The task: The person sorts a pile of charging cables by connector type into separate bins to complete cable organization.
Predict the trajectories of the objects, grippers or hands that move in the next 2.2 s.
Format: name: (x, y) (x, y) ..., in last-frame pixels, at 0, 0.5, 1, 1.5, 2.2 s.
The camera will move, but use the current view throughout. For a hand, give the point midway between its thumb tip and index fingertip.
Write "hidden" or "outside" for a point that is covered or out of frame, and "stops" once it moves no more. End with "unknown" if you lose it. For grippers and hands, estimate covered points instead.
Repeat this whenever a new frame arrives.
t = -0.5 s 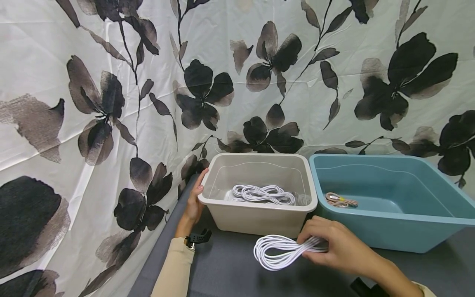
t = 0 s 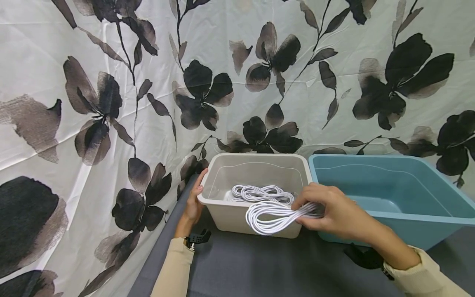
coiled white charging cable: (280, 217) (271, 177) (265, 157) (260, 154) (254, 157)
right hand: (301, 217) (294, 180) (285, 160) (281, 156) (274, 160)

